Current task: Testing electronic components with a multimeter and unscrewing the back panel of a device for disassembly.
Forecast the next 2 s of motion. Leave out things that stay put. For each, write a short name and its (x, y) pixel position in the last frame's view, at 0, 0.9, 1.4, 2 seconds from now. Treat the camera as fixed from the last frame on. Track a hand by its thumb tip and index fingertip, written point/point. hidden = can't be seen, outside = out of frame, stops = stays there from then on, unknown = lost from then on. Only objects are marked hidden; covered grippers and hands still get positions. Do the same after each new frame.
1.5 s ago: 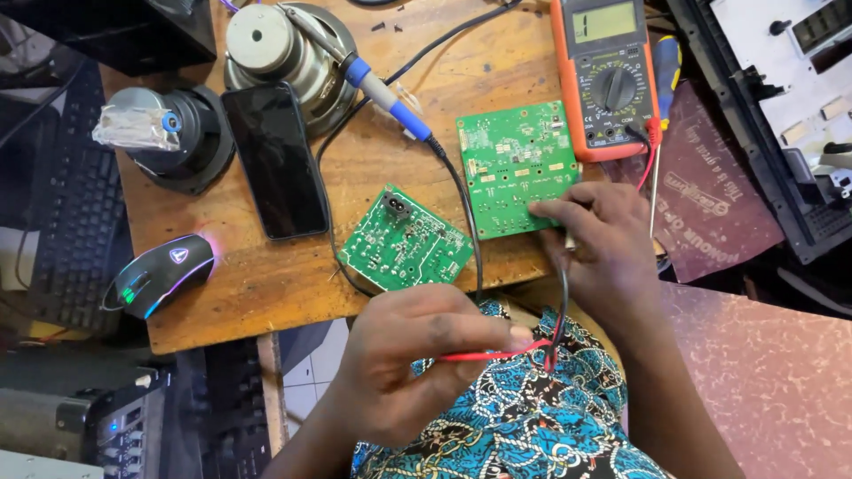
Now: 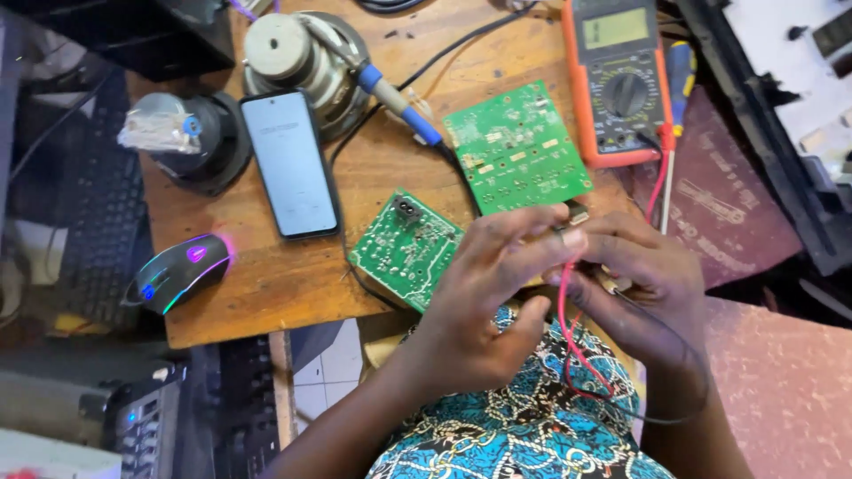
red multimeter probe: (572, 253) (630, 169) (625, 173) (624, 173)
black multimeter probe: (572, 220) (588, 194) (582, 195) (581, 195)
left hand: (545, 296)/(577, 241) (279, 230)/(293, 223) (315, 228)/(326, 217) (284, 223)/(300, 213)
right hand: (554, 274)/(556, 252) (621, 172)/(605, 164) (616, 172)/(599, 167) (616, 172)/(598, 167)

